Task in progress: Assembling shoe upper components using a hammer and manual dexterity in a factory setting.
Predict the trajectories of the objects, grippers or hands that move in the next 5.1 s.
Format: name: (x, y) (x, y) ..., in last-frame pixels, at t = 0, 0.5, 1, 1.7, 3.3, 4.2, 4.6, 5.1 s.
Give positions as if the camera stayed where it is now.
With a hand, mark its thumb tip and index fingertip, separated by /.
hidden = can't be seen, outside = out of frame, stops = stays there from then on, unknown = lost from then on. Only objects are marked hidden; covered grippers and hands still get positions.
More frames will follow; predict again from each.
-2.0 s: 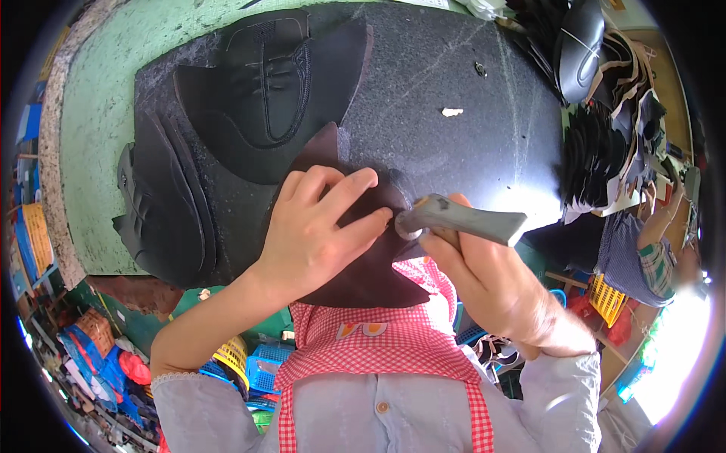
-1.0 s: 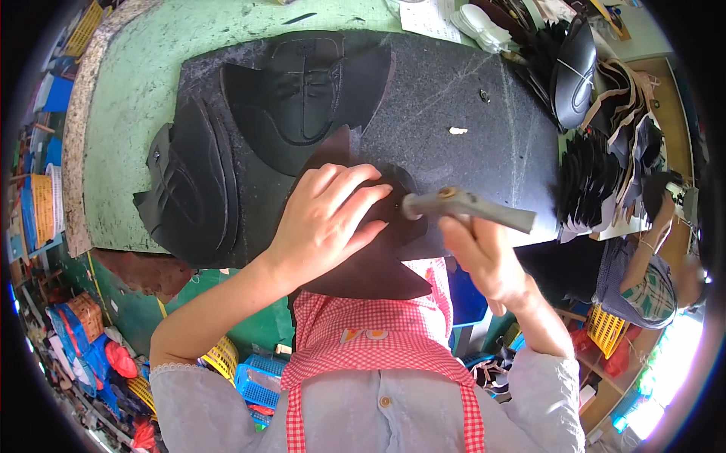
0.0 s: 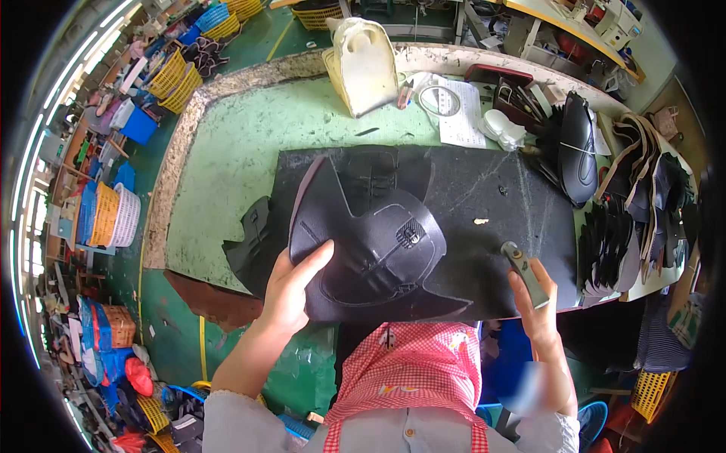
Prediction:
hammer with wooden handle: (523, 274) (526, 274) (462, 277) (453, 253) (456, 278) (449, 240) (546, 227) (556, 242)
black leather shoe upper: (369, 251) (397, 272) (406, 284) (407, 284) (402, 280) (408, 281) (353, 238) (329, 248)
left hand: (324, 245)/(333, 228) (418, 338)/(423, 299) (407, 285)/(417, 256) (412, 288)/(420, 272) (408, 286)/(420, 260) (411, 311)/(420, 268) (327, 260)/(339, 233) (287, 261)/(305, 237)
right hand: (510, 275)/(515, 277) (513, 279)/(512, 281) (454, 306)/(461, 287) (456, 291)/(458, 284) (454, 309)/(461, 291) (462, 273)/(467, 261) (548, 244)/(557, 235) (530, 240)/(530, 223)

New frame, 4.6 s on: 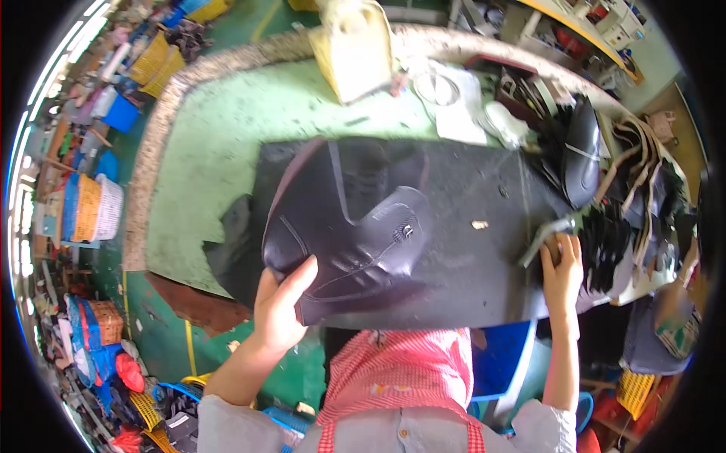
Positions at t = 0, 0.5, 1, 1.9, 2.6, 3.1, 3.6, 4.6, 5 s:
hammer with wooden handle: (549, 236) (565, 262) (565, 262) (476, 286) (472, 293) (477, 277) (471, 283) (470, 271) (466, 231)
black leather shoe upper: (344, 247) (316, 254) (403, 294) (405, 297) (409, 296) (410, 293) (408, 295) (404, 291) (400, 289)
left hand: (315, 272)/(328, 240) (271, 270)/(289, 243) (354, 291)/(355, 257) (410, 313)/(431, 285) (417, 314)/(435, 292) (414, 313)/(433, 286) (414, 312)/(429, 290) (403, 308)/(427, 278) (405, 309)/(427, 281)
right hand: (545, 247)/(555, 238) (529, 246)/(531, 228) (444, 285)/(447, 259) (468, 314)/(473, 299) (479, 318)/(479, 299) (467, 309)/(471, 297) (474, 312)/(476, 293) (467, 304)/(471, 288) (463, 285)/(463, 273)

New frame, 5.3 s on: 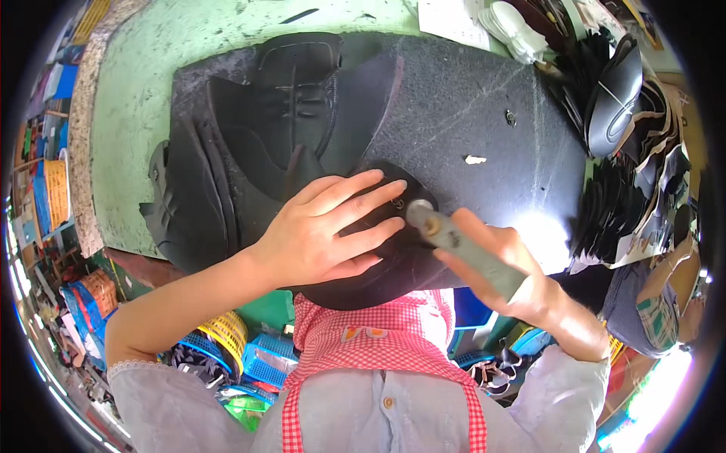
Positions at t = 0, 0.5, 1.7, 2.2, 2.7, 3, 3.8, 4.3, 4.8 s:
hammer with wooden handle: (458, 242) (460, 251) (441, 240) (456, 257) (502, 244) (553, 190) (556, 213) stops
black leather shoe upper: (363, 238) (367, 236) (361, 235) (335, 215) (341, 213) (304, 240) (157, 199) stops
black leather shoe upper: (295, 113) (295, 113) (295, 113) (295, 113) (295, 113) (295, 113) (292, 112) (372, 219) (372, 219)
left hand: (369, 255)/(395, 225) (366, 257)/(396, 219) (363, 254)/(392, 222) (339, 253)/(380, 236) (328, 278)/(369, 249) (252, 318)/(269, 264) (308, 194)/(342, 150) (370, 241)/(364, 232) (372, 260)/(373, 251)
right hand: (440, 255)/(448, 239) (453, 257)/(456, 234) (441, 245)/(450, 223) (455, 262)/(455, 241) (496, 240)/(499, 220) (549, 195)/(558, 182) (511, 109)/(511, 105) (392, 267)/(393, 254) (399, 285)/(402, 270)

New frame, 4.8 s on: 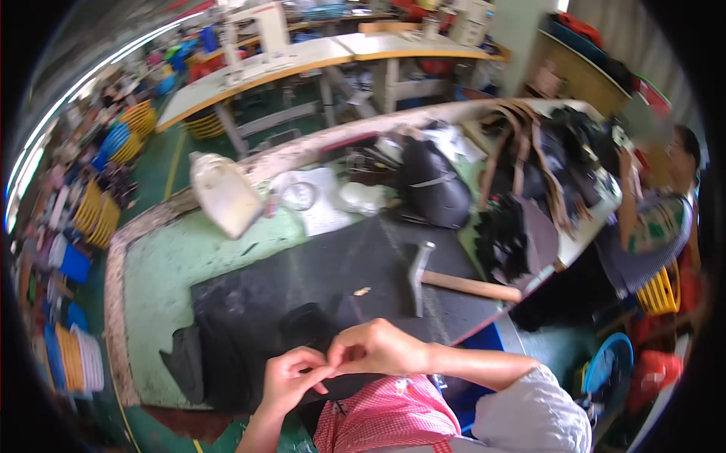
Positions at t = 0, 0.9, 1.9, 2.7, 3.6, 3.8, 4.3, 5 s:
black leather shoe upper: (312, 340) (312, 340) (317, 355) (308, 371) (335, 396) (331, 392) (336, 408) (207, 359)
stack of black shoe uppers: (211, 365) (211, 365) (211, 365) (211, 365) (211, 365) (211, 365) (211, 365) (228, 358)
left hand: (328, 369)/(327, 364) (322, 354)/(332, 351) (307, 344)/(311, 336) (301, 347)/(305, 342) (318, 350)/(312, 345) (321, 353)/(315, 345) (330, 370)/(329, 360) (179, 339)/(175, 331)
right hand: (340, 372)/(337, 362) (331, 364)/(329, 354) (333, 351)/(334, 342) (322, 342)/(314, 323) (328, 354)/(329, 339) (331, 354)/(330, 338) (336, 372)/(330, 361) (250, 350)/(263, 336)

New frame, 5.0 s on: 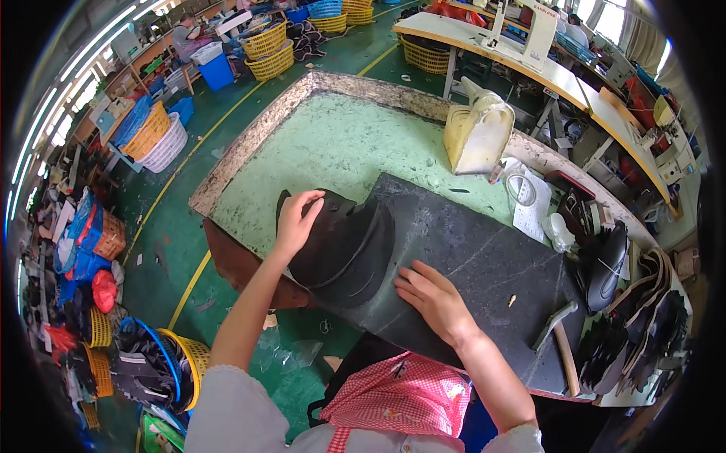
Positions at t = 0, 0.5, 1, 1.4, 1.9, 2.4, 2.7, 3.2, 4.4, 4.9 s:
stack of black shoe uppers: (346, 251) (348, 223) (441, 258) (426, 291) (401, 287) (400, 255) (407, 290) (411, 287) (445, 306) (443, 304)
white elastic band: hidden hidden hidden hidden (520, 184) (517, 187) (465, 230) (427, 280) (454, 298) (441, 301)
left hand: (320, 200)/(321, 191) (271, 193)/(279, 174) (376, 264)/(381, 208) (399, 310)/(433, 262) (381, 278)/(392, 259) (383, 265)/(377, 237) (408, 283)/(392, 261) (403, 278)/(377, 258) (416, 263)/(413, 262) (413, 259)/(400, 261)
right hand: (411, 270)/(409, 264) (375, 240)/(387, 206) (456, 292)/(465, 282) (438, 313)/(445, 284) (495, 162)/(494, 160) (522, 156)/(525, 163) (483, 256)/(477, 209) (438, 321)/(436, 296) (474, 306)/(466, 306) (478, 325)/(473, 303)

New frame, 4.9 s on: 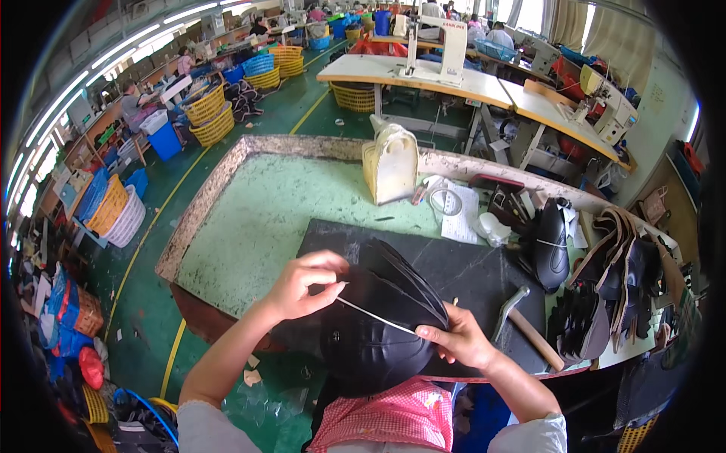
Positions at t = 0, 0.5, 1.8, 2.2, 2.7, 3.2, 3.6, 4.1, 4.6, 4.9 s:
stack of black shoe uppers: (380, 319) (379, 322) (552, 245) stops
white elastic band: (377, 317) (392, 319) (544, 241) (549, 245) stops
cream plastic glue jug with spout: (390, 163) (390, 163) (390, 163) (390, 163) (390, 163) (390, 163) (412, 192) (412, 212) stops
left hand: (341, 286)/(331, 290) (367, 300)/(358, 278) (406, 281)/(402, 243) (447, 401)/(484, 377) (392, 319)/(400, 281) (362, 170)/(358, 162) (400, 187)/(393, 156) (374, 286)/(370, 241) (291, 317)/(286, 288) (234, 267)/(222, 247)
right hand: (416, 330)/(410, 313) (420, 322)/(418, 314) (583, 245)/(575, 247) (496, 263)/(491, 269) (446, 208)/(445, 205) (418, 192)/(418, 176) (433, 209)/(433, 195) (482, 279)/(475, 278) (369, 382)/(354, 348) (316, 368)/(297, 338)

